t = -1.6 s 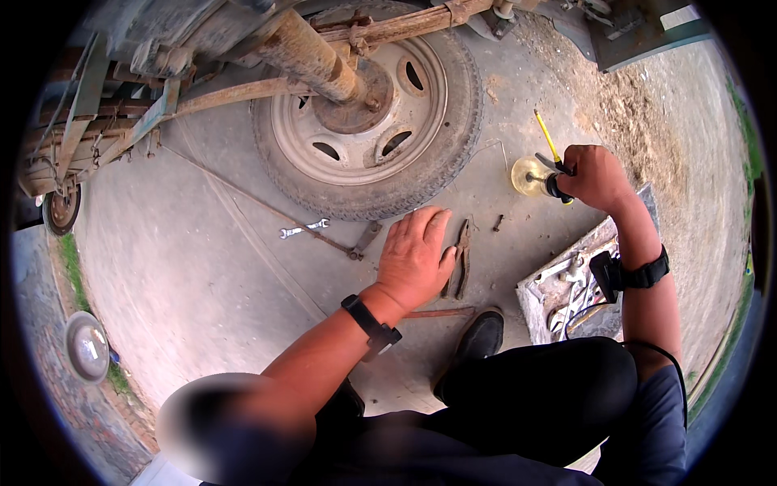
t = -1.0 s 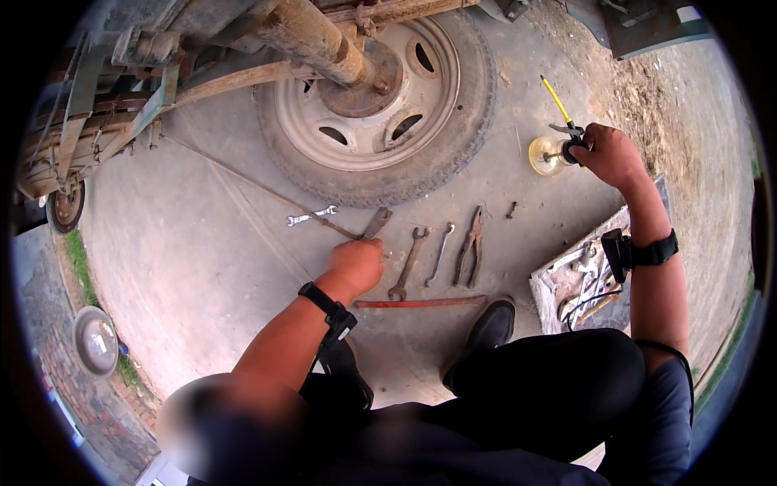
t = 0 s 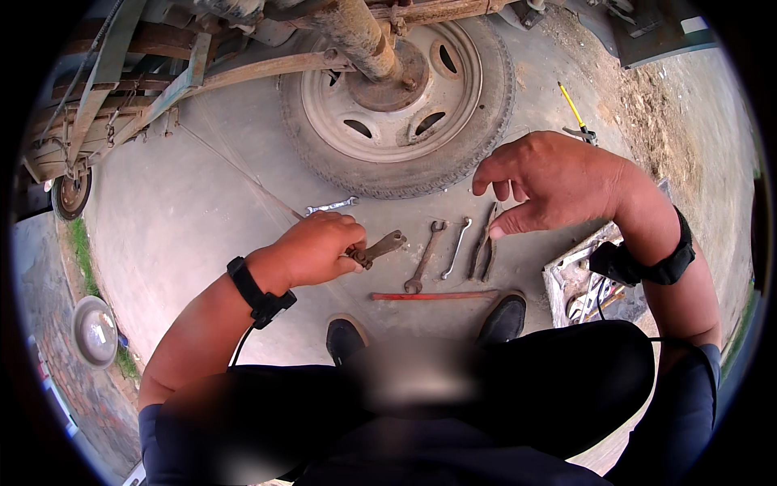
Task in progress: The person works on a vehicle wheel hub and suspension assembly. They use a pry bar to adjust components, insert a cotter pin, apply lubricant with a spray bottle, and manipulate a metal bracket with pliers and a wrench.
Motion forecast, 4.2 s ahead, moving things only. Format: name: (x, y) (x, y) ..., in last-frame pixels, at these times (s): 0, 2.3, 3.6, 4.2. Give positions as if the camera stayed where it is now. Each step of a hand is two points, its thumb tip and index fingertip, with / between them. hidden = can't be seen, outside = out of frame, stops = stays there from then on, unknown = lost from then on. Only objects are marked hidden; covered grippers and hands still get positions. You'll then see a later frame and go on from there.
rusty lever bracket on long spring rod: (381, 248) (329, 226) (345, 227) (343, 231)
right hand: (501, 229)/(489, 190) (339, 221)/(316, 189) (364, 216)/(343, 193) (366, 225)/(339, 199)

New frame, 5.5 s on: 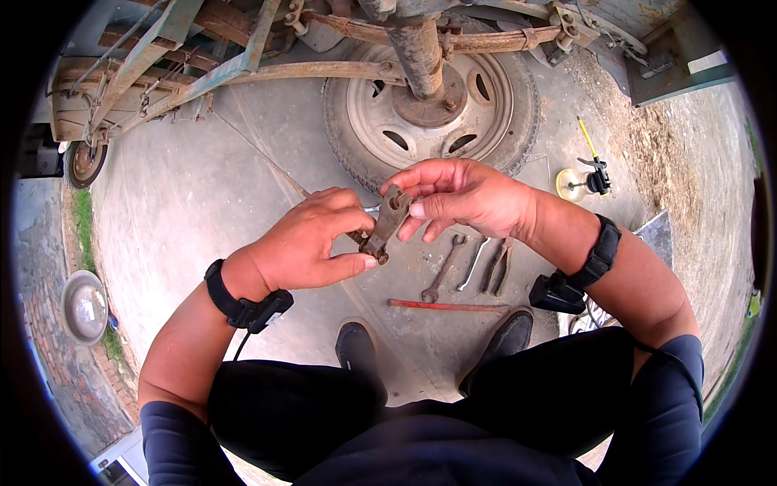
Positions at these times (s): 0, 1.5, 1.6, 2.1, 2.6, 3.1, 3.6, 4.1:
left hand: (368, 266)/(367, 240) (369, 264)/(365, 235) (369, 264)/(365, 237) (371, 264)/(366, 238) (365, 262)/(363, 233) (351, 271)/(360, 238) (347, 236)/(346, 220) (351, 225)/(350, 210)
right hand: (416, 211)/(387, 189) (421, 203)/(392, 181) (420, 203)/(391, 180) (420, 205)/(391, 183) (411, 221)/(397, 205) (413, 225)/(402, 217) (413, 222)/(399, 213) (394, 254)/(403, 232)

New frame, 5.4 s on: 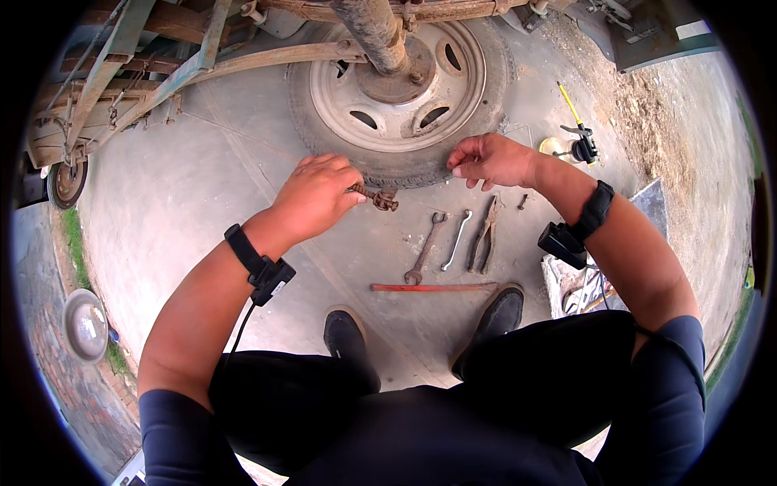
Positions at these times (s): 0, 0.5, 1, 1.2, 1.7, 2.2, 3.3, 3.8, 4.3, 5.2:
rusty lever bracket on long spring rod: (384, 200) (384, 187) (397, 158) (402, 150) (402, 152) (404, 153) (402, 153) (403, 150) (408, 149) (407, 161)
rusty open-end wrench: (426, 248) (426, 248) (426, 248) (426, 244) (438, 236) (431, 202) (376, 143) (410, 121) (415, 118) (418, 142)
left hand: (358, 200)/(355, 187) (358, 185)/(356, 173) (376, 157)/(371, 146) (385, 140)/(381, 127) (383, 134)/(382, 120) (375, 162)/(369, 153) (367, 159)/(372, 131) (387, 129)/(391, 113) (393, 120)/(398, 106) (391, 151)/(387, 139)
right hand: (455, 175)/(452, 171) (478, 233)/(482, 221) (420, 250)/(436, 257) (415, 249)/(429, 256) (428, 240)/(434, 243) (424, 199)/(423, 193) (396, 179)/(399, 170) stops

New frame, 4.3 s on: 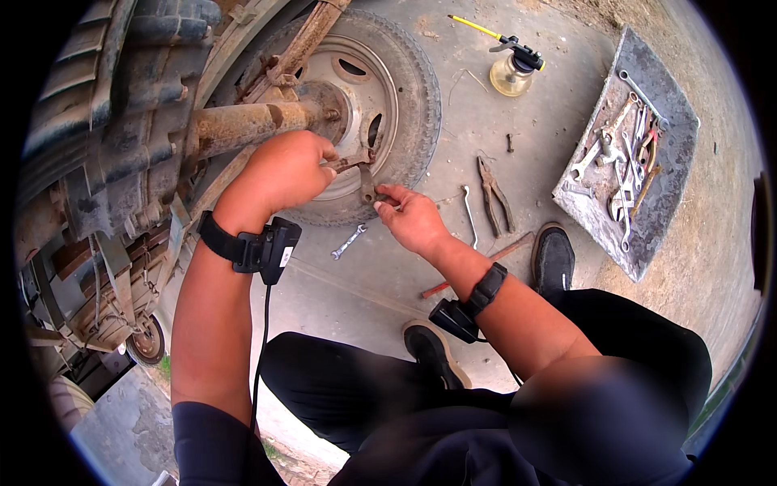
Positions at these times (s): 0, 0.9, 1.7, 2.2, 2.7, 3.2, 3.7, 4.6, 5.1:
rusty lever bracket on long spring rod: (367, 180) (368, 194) (371, 191) (369, 196) (369, 196) (369, 196) (369, 196) (369, 196) (382, 201)
rusty open-end wrench: (341, 164) (358, 180) (372, 195) (386, 204) (386, 200) (388, 206) (391, 229) (382, 191) (421, 164)
left hand: (330, 176)/(329, 157) (348, 197)/(340, 189) (365, 225)/(358, 215) (402, 228)/(391, 228) (405, 233)/(394, 224) (401, 242)/(393, 234) (396, 258)/(388, 243) (391, 239)/(368, 207) (344, 202)/(341, 190)
right hand: (379, 205)/(380, 191) (380, 206)/(380, 193) (383, 208)/(381, 200) (387, 213)/(390, 213) (384, 212)/(390, 214) (385, 220)/(390, 222) (389, 201)/(384, 220) (386, 194)/(383, 202) (447, 186)/(435, 163)

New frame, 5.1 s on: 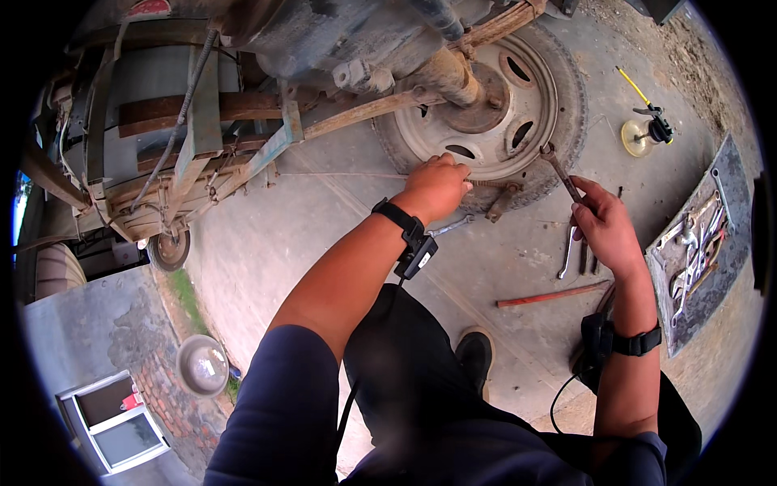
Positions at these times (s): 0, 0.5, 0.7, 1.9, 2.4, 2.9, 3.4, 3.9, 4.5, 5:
rusty open-end wrench: (567, 181) (562, 184) (561, 180) (546, 171) (538, 154) (526, 144) (510, 157) (514, 197) (510, 234) (514, 232)
right hand: (577, 209)/(571, 186) (576, 218)/(569, 191) (572, 219)/(566, 188) (555, 153)/(562, 158) (535, 128)/(544, 144) (513, 148)/(532, 150) (505, 121)/(507, 169) (501, 202)/(497, 220) (488, 270)/(496, 258) (500, 265)/(506, 250)

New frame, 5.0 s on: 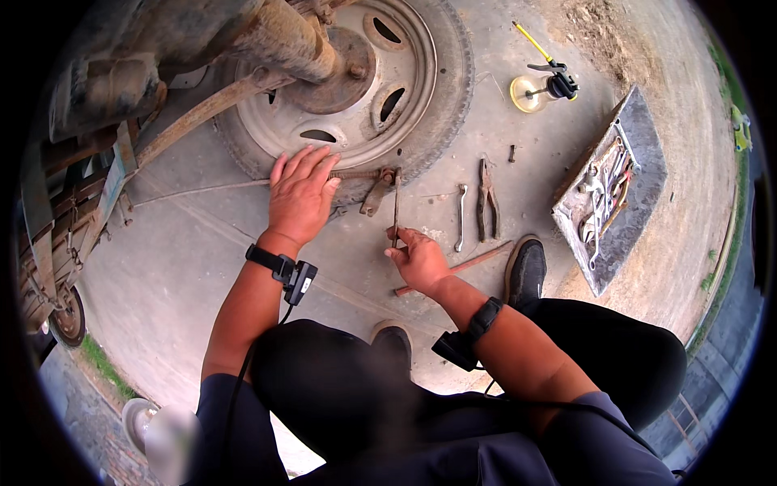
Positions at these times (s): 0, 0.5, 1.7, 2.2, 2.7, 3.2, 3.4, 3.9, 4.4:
rusty open-end wrench: (396, 213) (405, 216) (459, 137) (410, 127) (401, 124) (388, 131) (387, 135) (387, 129) (390, 128)
right hand: (388, 252)/(391, 234) (401, 257)/(404, 243) (454, 147)/(454, 134) (399, 98)/(423, 120) (381, 98)/(404, 111) (359, 99)/(384, 106) (361, 107)/(385, 108) (368, 116)/(388, 113) (370, 115)/(390, 109)

